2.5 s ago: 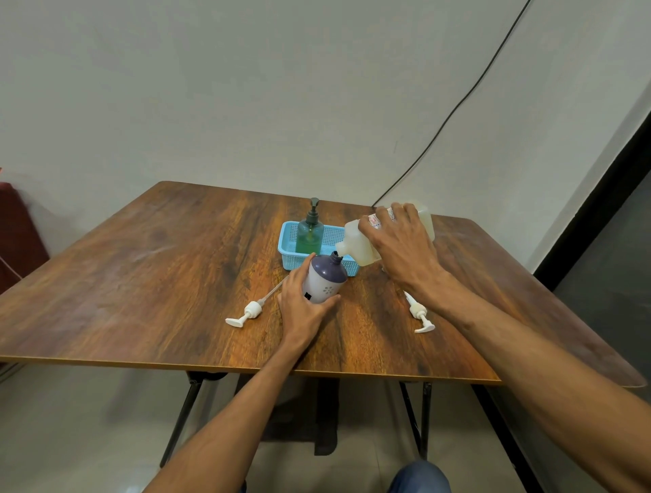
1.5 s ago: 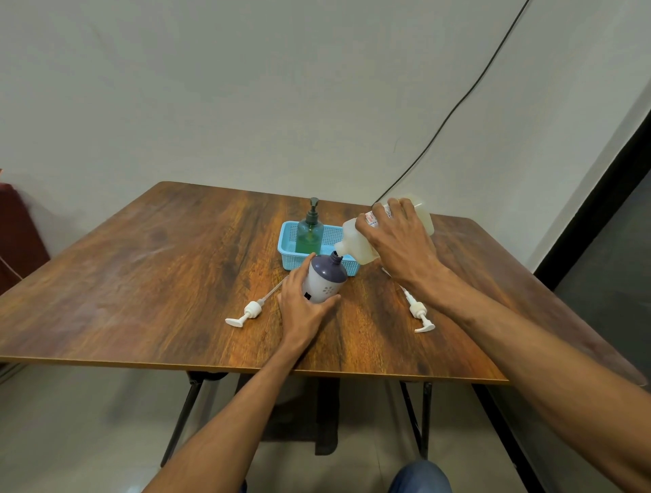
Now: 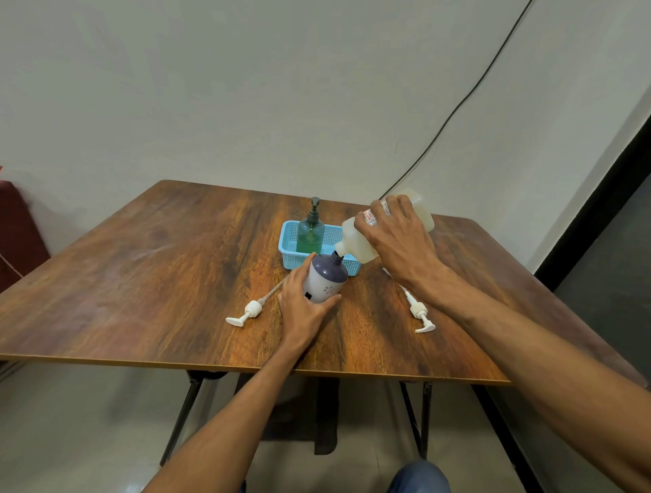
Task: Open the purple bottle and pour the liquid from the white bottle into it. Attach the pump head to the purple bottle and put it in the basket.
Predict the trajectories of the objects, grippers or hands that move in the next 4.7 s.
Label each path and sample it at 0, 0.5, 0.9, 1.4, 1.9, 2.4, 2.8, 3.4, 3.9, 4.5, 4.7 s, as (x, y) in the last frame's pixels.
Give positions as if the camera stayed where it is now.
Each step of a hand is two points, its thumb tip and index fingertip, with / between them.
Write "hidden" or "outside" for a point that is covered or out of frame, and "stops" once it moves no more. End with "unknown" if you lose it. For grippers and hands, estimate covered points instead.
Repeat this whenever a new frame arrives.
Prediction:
white translucent bottle: (386, 228) (386, 227) (387, 228) (388, 243) (386, 268) (383, 283) stops
white pump head with thin tube: (253, 309) (253, 309) (253, 309) (253, 309) (253, 309) (253, 309) (253, 309) (253, 309) (254, 304) (277, 250) (295, 232)
left hand: (341, 295)/(310, 258) (341, 294)/(310, 258) (342, 296)/(310, 259) (342, 294)/(310, 259) (344, 294)/(312, 258) (346, 294)/(311, 261) (349, 301)/(307, 261) (265, 319)/(240, 291) (263, 308)/(254, 301) (288, 255)/(275, 247) (305, 235)/(294, 233)
right hand: (391, 247)/(372, 218) (390, 249)/(371, 218) (389, 247)/(369, 216) (387, 263)/(375, 226) (368, 287)/(390, 254) (363, 293)/(393, 267) (362, 305)/(403, 280) (320, 309)/(347, 287) (305, 301)/(338, 278) stops

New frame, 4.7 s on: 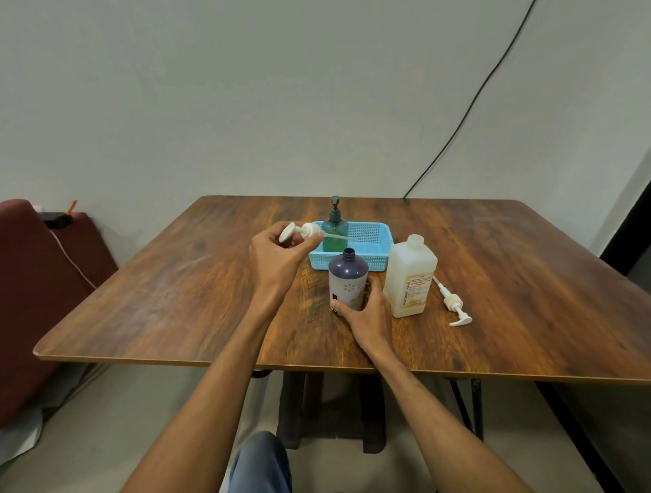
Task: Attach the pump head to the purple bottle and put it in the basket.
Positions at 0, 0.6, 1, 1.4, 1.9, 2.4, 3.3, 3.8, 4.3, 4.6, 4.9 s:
white pump head with thin tube: (309, 232) (320, 204) (325, 206) (341, 222) (347, 245) stops
left hand: (319, 234)/(309, 233) (330, 209)/(315, 216) (338, 211)/(320, 213) (348, 232)/(336, 232) (357, 252)/(342, 251) (362, 254)/(336, 239) (349, 251)/(346, 237) (354, 256)/(343, 240) (356, 254)/(344, 240) (350, 251)/(342, 240) (350, 251)/(344, 240)

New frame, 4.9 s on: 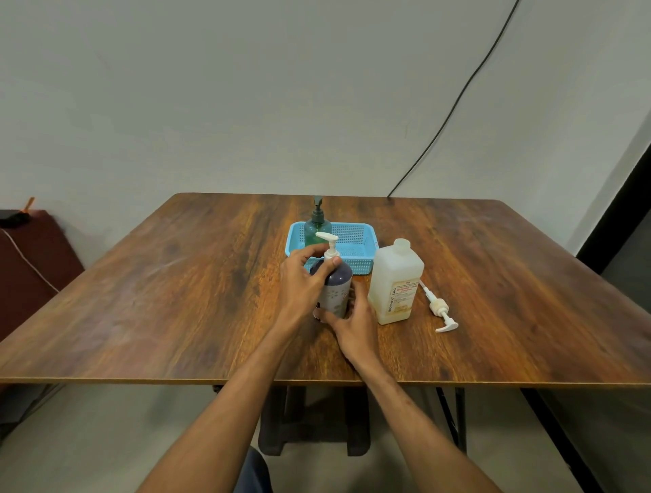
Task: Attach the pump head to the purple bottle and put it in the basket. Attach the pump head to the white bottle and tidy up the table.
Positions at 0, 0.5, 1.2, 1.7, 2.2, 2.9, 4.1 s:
purple bottle: (335, 289) (330, 287) (333, 231) (358, 229) (359, 239) (363, 215) (363, 215)
white pump head with thin tube: (332, 252) (331, 254) (333, 191) (359, 197) (361, 216) (366, 193) (366, 193)
left hand: (334, 256)/(327, 244) (348, 294)/(320, 256) (348, 228)/(323, 201) (371, 228)/(347, 204) (370, 247)/(352, 224) (352, 240)/(341, 217) (289, 242)/(287, 230)
right hand: (315, 307)/(343, 275) (320, 320)/(338, 282) (330, 302)/(325, 278) (327, 302)/(319, 281) (327, 302)/(320, 281) (332, 295)/(324, 280) (373, 251)/(372, 244)

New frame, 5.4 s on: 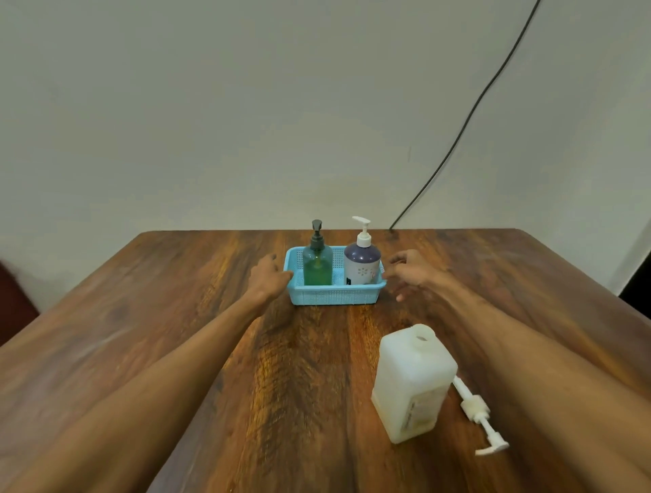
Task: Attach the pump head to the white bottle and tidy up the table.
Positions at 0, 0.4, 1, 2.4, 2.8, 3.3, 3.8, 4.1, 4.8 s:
white translucent bottle: (413, 384) (413, 384) (411, 379) (289, 335) (301, 339) (310, 345) (317, 358) (316, 362) (314, 362)
white pump head with cream collar: (475, 408) (475, 408) (471, 401) (388, 262) (337, 284) (328, 298) (330, 310) (322, 311) (313, 312)
left hand: (289, 274)/(272, 253) (316, 291)/(301, 262) (424, 418)/(382, 317) (295, 358)/(272, 306) (307, 363)/(282, 305) (317, 368)/(289, 304) (320, 381)/(298, 318) (323, 384)/(299, 321) (323, 388)/(296, 324)
right hand: (384, 278)/(389, 263) (424, 294)/(425, 274) (461, 411)/(475, 370) (380, 283)/(385, 247) (331, 302)/(340, 273) (320, 318)/(323, 289) (310, 332)/(325, 306) (304, 330)/(318, 304) (295, 333)/(326, 305)

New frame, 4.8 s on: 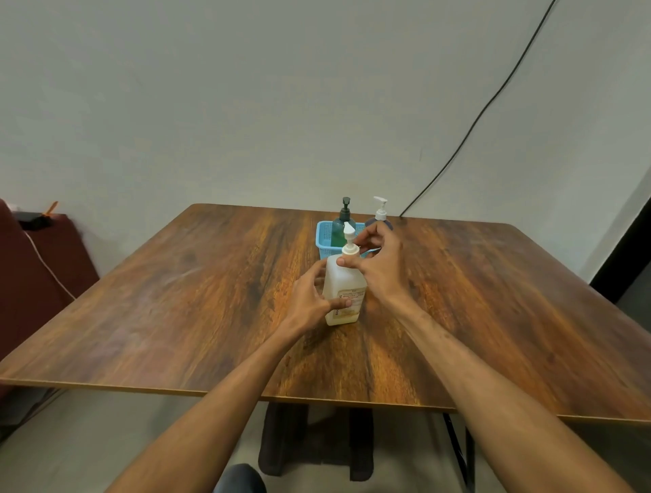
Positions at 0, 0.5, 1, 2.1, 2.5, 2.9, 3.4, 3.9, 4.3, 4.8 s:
right hand: (338, 259)/(360, 242) (345, 257)/(357, 235) (343, 252)/(360, 230) (336, 258)/(350, 239) (338, 258)/(350, 237) (338, 259)/(347, 240) stops

